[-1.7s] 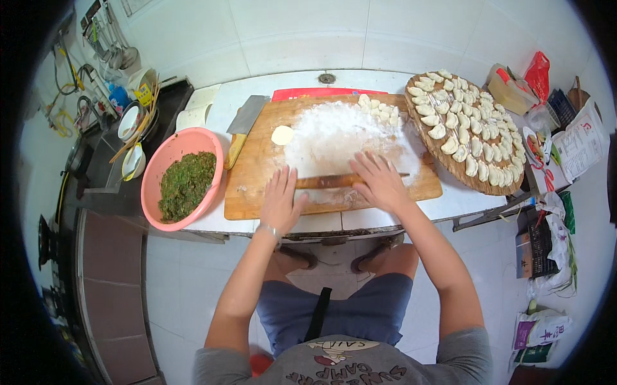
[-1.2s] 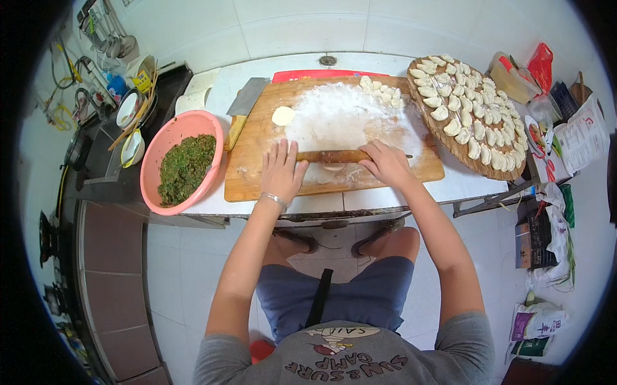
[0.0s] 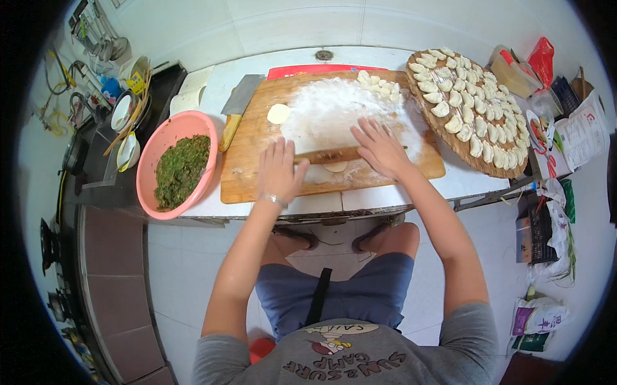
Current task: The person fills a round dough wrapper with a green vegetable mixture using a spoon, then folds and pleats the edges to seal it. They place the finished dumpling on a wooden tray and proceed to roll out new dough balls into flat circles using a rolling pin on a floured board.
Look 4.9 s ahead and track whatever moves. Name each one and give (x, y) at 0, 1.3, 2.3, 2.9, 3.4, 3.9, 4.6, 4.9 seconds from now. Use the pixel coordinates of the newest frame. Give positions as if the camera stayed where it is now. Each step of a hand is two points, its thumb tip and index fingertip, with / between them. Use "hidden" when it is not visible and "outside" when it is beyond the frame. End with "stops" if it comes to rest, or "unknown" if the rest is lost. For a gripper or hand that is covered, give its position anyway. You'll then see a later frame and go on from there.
wooden rolling pin: (334, 155) (353, 122) (336, 153) (339, 141) (347, 133) (360, 120) (360, 114) (360, 113)
round dough wrapper: (335, 164) (338, 161) (336, 154) (336, 154) (351, 146) (326, 158) stops
left hand: (304, 163)/(288, 143) (337, 169)/(336, 154) (300, 164)/(285, 138) (327, 157)/(316, 140) (341, 149)/(336, 145) (313, 153)/(310, 148) (314, 146)/(310, 147) (309, 134)/(303, 139)
right hand: (358, 150)/(355, 127) (384, 145)/(389, 136) (361, 153)/(357, 129) (370, 155)/(374, 156) (377, 150)/(380, 163) (385, 139)/(391, 142) stops

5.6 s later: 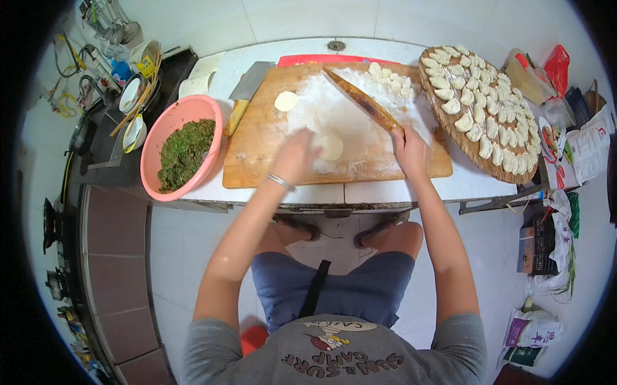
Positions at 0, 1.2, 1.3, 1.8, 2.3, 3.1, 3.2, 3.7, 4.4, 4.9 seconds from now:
wooden rolling pin: (368, 104) (339, 151) (338, 148) (344, 139) (373, 108) (353, 157) (350, 145) (352, 146) (376, 113) (386, 119)
round dough wrapper: (330, 148) (330, 148) (330, 148) (330, 148) (339, 147) (346, 156) stops
left hand: (318, 150)/(309, 135) (308, 160)/(294, 132) (308, 157)/(294, 132) (311, 149)/(294, 123) (337, 139)/(335, 134) (314, 159)/(308, 134) (320, 143)/(309, 121) (317, 151)/(309, 125) (346, 147)/(348, 136) (350, 145)/(346, 139)
right hand: (396, 130)/(403, 132) (377, 156)/(379, 144) (373, 147)/(374, 135) (374, 146)/(376, 132) (401, 136)/(407, 132) (388, 164)/(391, 153) (382, 150)/(388, 132) (381, 156)/(384, 128) (402, 148)/(408, 143) (410, 154)/(416, 151)

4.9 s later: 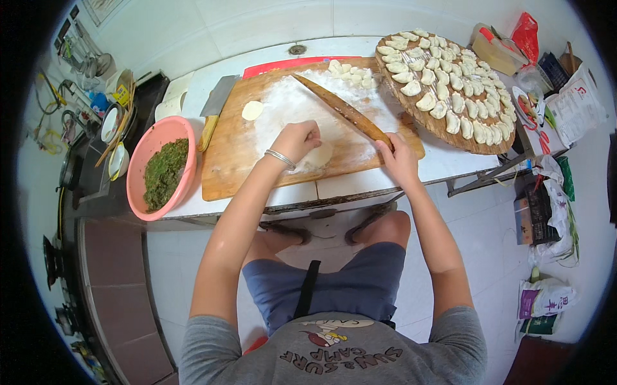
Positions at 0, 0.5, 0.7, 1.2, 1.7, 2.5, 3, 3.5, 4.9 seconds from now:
wooden rolling pin: (349, 113) (326, 150) (322, 137) (322, 138) (356, 89) (355, 89) (368, 83) (365, 88) (359, 96)
round dough wrapper: (319, 153) (311, 148) (311, 148) (311, 148) (313, 149) (286, 137) (244, 146) stops
left hand: (317, 143)/(312, 138) (281, 153)/(270, 133) (289, 135)/(277, 118) (292, 145)/(280, 121) (312, 150)/(312, 132) (281, 131)/(279, 129) (288, 115)/(284, 108) (336, 88)/(334, 75) (313, 154)/(303, 129)
right hand: (378, 143)/(385, 138) (359, 157)/(364, 147) (345, 132)/(348, 114) (349, 144)/(349, 129) (376, 114)/(384, 109) (377, 115)/(386, 112) (385, 112)/(394, 111) (382, 117)/(392, 117) (374, 117)/(386, 119)

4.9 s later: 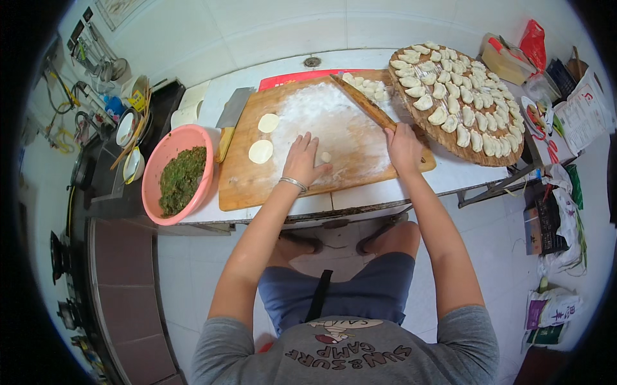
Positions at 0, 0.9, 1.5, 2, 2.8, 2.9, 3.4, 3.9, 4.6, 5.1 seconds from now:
wooden rolling pin: (372, 110) (380, 105) (380, 123) (352, 124) (351, 126) (351, 126) (350, 126) (349, 126) (350, 126) (339, 152)
small piece of dough: (326, 157) (326, 157) (326, 157) (331, 164) (331, 165) (331, 165) (329, 168) (327, 170) (323, 167) (320, 163)
left hand: (327, 165)/(318, 141) (248, 171)/(232, 165) (260, 175)/(241, 166) (335, 170)/(330, 161) (333, 172)/(331, 163) (334, 169)/(331, 159) (353, 150)/(329, 129) (330, 173)/(325, 164) (351, 150)/(329, 129) (295, 155)/(277, 130)
right hand: (387, 130)/(398, 132) (398, 129)/(409, 131) (399, 148)/(411, 146) (370, 145)/(381, 143) unknown

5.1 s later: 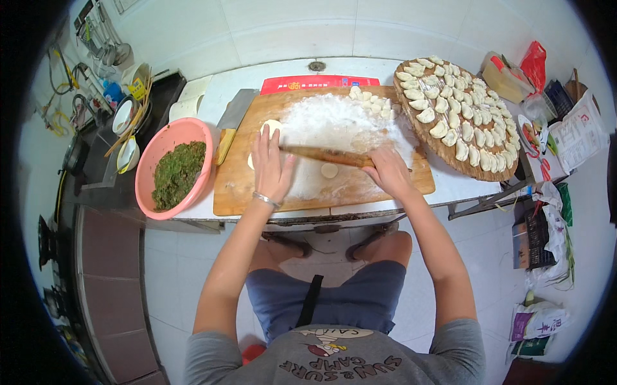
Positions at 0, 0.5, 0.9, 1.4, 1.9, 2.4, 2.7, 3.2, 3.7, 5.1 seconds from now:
wooden rolling pin: (339, 157) (331, 171) (330, 170) (338, 152) (356, 145) (355, 165) (338, 160) (339, 163) (341, 155) (352, 149)
small piece of dough: (329, 170) (329, 170) (329, 170) (329, 170) (348, 163) (336, 171) stops
left hand: (295, 157)/(279, 131) (302, 176)/(289, 154) (301, 179)/(290, 155) (319, 169)/(307, 151) (345, 162)/(344, 163) (315, 170)/(308, 150) (311, 164)/(298, 141) (312, 167)/(300, 144) (335, 180)/(335, 164) (325, 154)/(308, 138)
right hand: (365, 168)/(372, 157) (358, 169)/(355, 147) (356, 166)/(355, 143) (371, 161)/(378, 161) (383, 159)/(392, 160) (380, 171)/(389, 164) (359, 147)/(361, 129) (358, 153)/(357, 131) (368, 169)/(372, 158) (372, 166)/(378, 155)

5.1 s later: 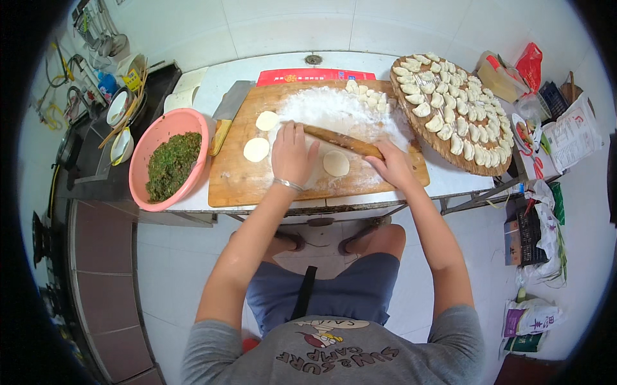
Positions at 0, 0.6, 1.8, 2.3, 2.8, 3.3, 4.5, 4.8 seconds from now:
wooden rolling pin: (345, 141) (362, 144) (342, 166) (337, 177) (357, 129) (367, 130) (350, 146) (356, 133)
left hand: (319, 147)/(302, 131) (324, 174)/(326, 153) (302, 162)/(292, 141) (302, 176)/(293, 153) (327, 162)/(325, 150) (339, 152)/(335, 149) (321, 144)/(318, 126) (333, 157)/(334, 145)
right hand: (366, 159)/(371, 148) (385, 159)/(392, 150) (368, 173)/(370, 159) (357, 180)/(357, 152) (376, 152)/(385, 145) (386, 155)/(394, 149) (368, 157)/(372, 150) (378, 149)/(382, 147)

